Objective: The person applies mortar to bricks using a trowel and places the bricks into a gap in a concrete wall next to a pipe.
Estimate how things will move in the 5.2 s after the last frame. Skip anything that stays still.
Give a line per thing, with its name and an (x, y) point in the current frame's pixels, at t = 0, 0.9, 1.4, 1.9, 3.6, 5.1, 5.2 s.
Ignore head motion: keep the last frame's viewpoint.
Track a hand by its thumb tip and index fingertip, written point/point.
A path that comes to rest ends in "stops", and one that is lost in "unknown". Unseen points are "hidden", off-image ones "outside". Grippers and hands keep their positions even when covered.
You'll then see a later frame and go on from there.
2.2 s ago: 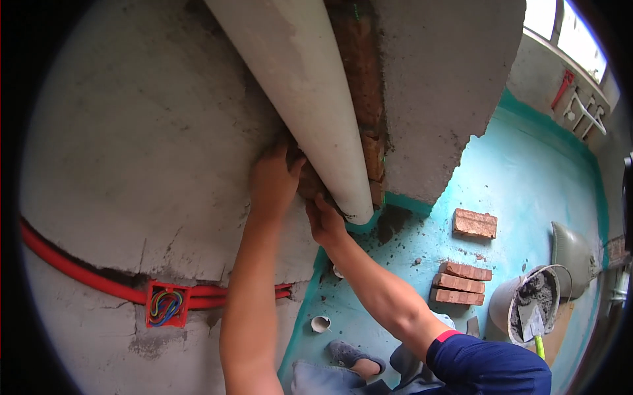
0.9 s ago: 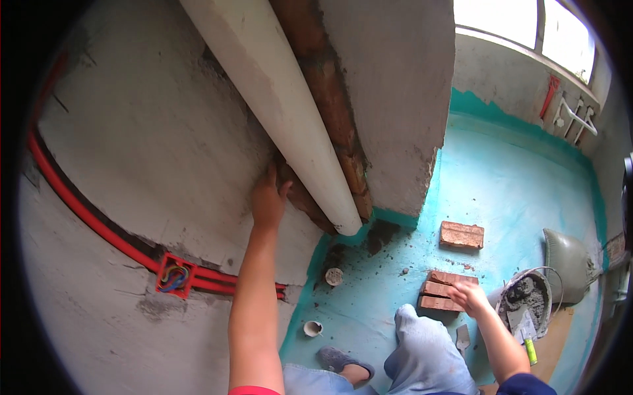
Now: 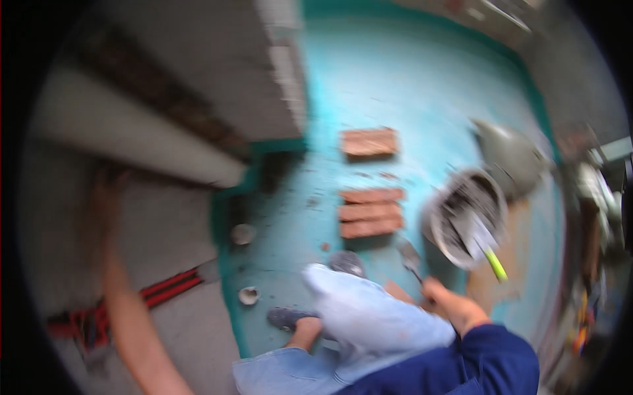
trowel with green handle: (482, 242) (482, 242) hidden hidden (460, 224) (475, 252) (478, 251)
narrow metal brick trowel: (415, 272) (368, 235) (212, 187) (207, 190) (225, 314) (241, 313) (242, 312)
left hand: (123, 173)/(104, 164) (129, 168)/(110, 156) (130, 166)/(110, 153) (134, 165)/(113, 154) (236, 312)/(240, 322) (243, 310)/(251, 324) (244, 309)/(252, 324)
right hand: (418, 289)/(421, 289) (397, 264)/(398, 259) (241, 202)/(243, 193) (234, 198)/(235, 190) (479, 244)/(479, 241) (477, 264)/(479, 268) (482, 260)/(482, 264)

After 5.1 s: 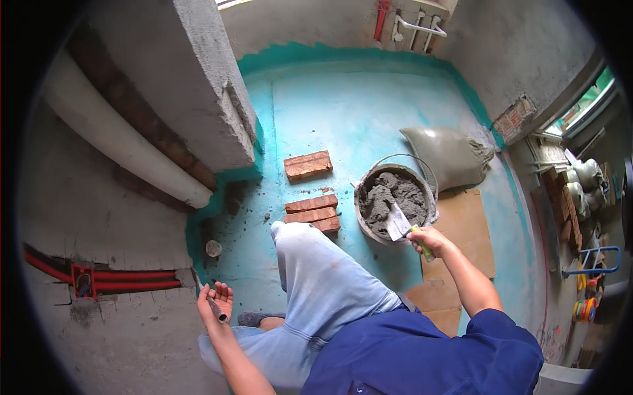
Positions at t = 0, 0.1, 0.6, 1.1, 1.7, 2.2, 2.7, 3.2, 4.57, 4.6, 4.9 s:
trowel with green handle: (402, 226) (404, 224) (410, 211) (394, 224) (349, 203) (121, 207) (120, 195) (145, 182) (422, 220) stops
narrow metal brick trowel: (207, 294) (207, 293) (206, 300) (205, 297) (212, 291) (209, 294) (204, 291) (205, 288) (294, 203) (312, 198) (422, 234)
left hand: (205, 284)/(210, 294) (206, 282)/(210, 294) (205, 289)/(210, 300) (204, 287)/(209, 298) (213, 282)/(217, 291) (208, 285)/(213, 294) (209, 285)/(213, 292) (209, 282)/(215, 290) (254, 231)/(259, 233) (252, 227)/(253, 230) (301, 250)/(288, 232)
right hand: (408, 237)/(412, 241) (412, 232)/(415, 237) (424, 230)/(427, 225) (405, 238)/(412, 237) (366, 227)/(371, 230) (126, 202)/(133, 217) (118, 187)/(120, 199) (150, 198)/(168, 197) (335, 250)/(330, 250) (352, 242)/(348, 248) (428, 249)/(429, 258)

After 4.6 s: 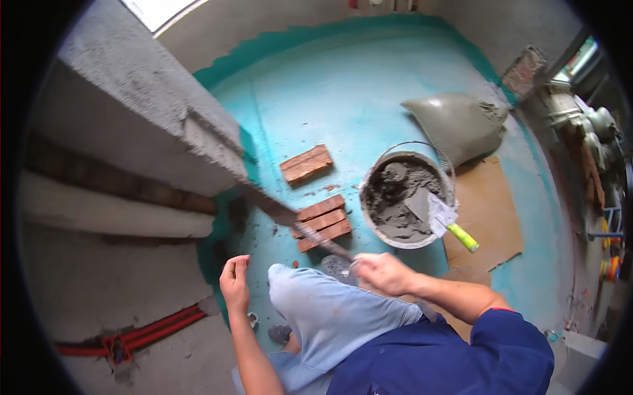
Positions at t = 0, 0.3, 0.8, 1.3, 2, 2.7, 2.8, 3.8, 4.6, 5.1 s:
narrow metal brick trowel: (302, 228) (439, 240) (421, 224) (428, 235) (394, 216) (244, 245) (227, 256) (200, 236) (212, 235) (215, 235)
red brick: (320, 207) (320, 207) (320, 207) (315, 201) (181, 267) (175, 333) (179, 329) (115, 318) (76, 238) (72, 233)
left hand: (248, 265)/(252, 265) (313, 259)/(296, 243) (318, 226)/(303, 210) (314, 210)/(311, 201) (179, 284)/(184, 257) (163, 338)/(171, 301) (166, 335)/(172, 296) (121, 318)/(125, 315) (79, 232)/(80, 244) (77, 225)/(73, 237)
right hand: (356, 273)/(353, 277) (446, 259)/(448, 268) (436, 235)/(446, 239) (449, 253)/(457, 257) (426, 245)/(432, 252) (283, 281)/(276, 294) (270, 287)/(267, 300) (225, 280)/(231, 280) (238, 265)/(241, 280) (243, 268)/(246, 279)

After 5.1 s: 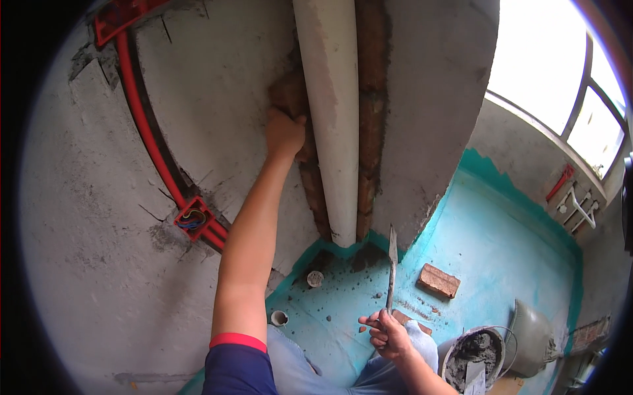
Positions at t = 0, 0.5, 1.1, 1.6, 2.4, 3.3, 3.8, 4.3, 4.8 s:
narrow metal brick trowel: (392, 274) (390, 278) (385, 276) (371, 200) (323, 90) (330, 93) (360, 224) (338, 196) (331, 190)
red brick: (293, 114) (300, 113) (299, 123) (294, 129) (301, 130) (303, 129) (299, 125) stops
left hand: (303, 117)/(280, 113) (303, 120)/(276, 91) (302, 116)/(286, 83) (300, 121)/(284, 91) (299, 119)/(287, 90) (304, 123)/(288, 92) (294, 154)/(277, 139) (350, 300)/(342, 291) (351, 304)/(344, 295)
right hand: (384, 311)/(376, 319) (381, 312)/(374, 320) (376, 313)/(371, 323) (397, 276)/(396, 253) (368, 115)/(354, 98) (380, 130)/(358, 104) (401, 254)/(409, 254) (372, 214)/(381, 209) (365, 214)/(372, 210)

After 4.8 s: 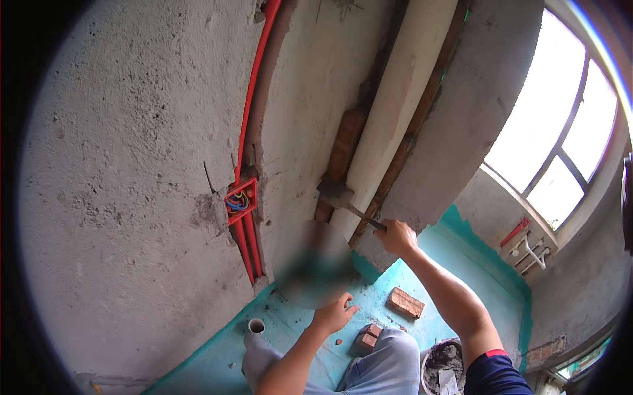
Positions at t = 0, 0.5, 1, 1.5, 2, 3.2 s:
trowel with green handle: (448, 383) (448, 383) (448, 383) (444, 381) (456, 369) (455, 365)
narrow metal brick trowel: (351, 207) (397, 138) (368, 268) (301, 314) (289, 310) (309, 307)
left hand: (358, 308)/(350, 300) (358, 308)/(351, 301) (354, 299)/(369, 296) (313, 296)/(309, 312) (299, 293)/(294, 303) (317, 294)/(320, 297)
right hand: (379, 231)/(382, 229) (408, 174)/(401, 191) (379, 301)/(374, 306) (451, 390)/(458, 391) (448, 379)/(450, 381) (454, 380)/(455, 380)

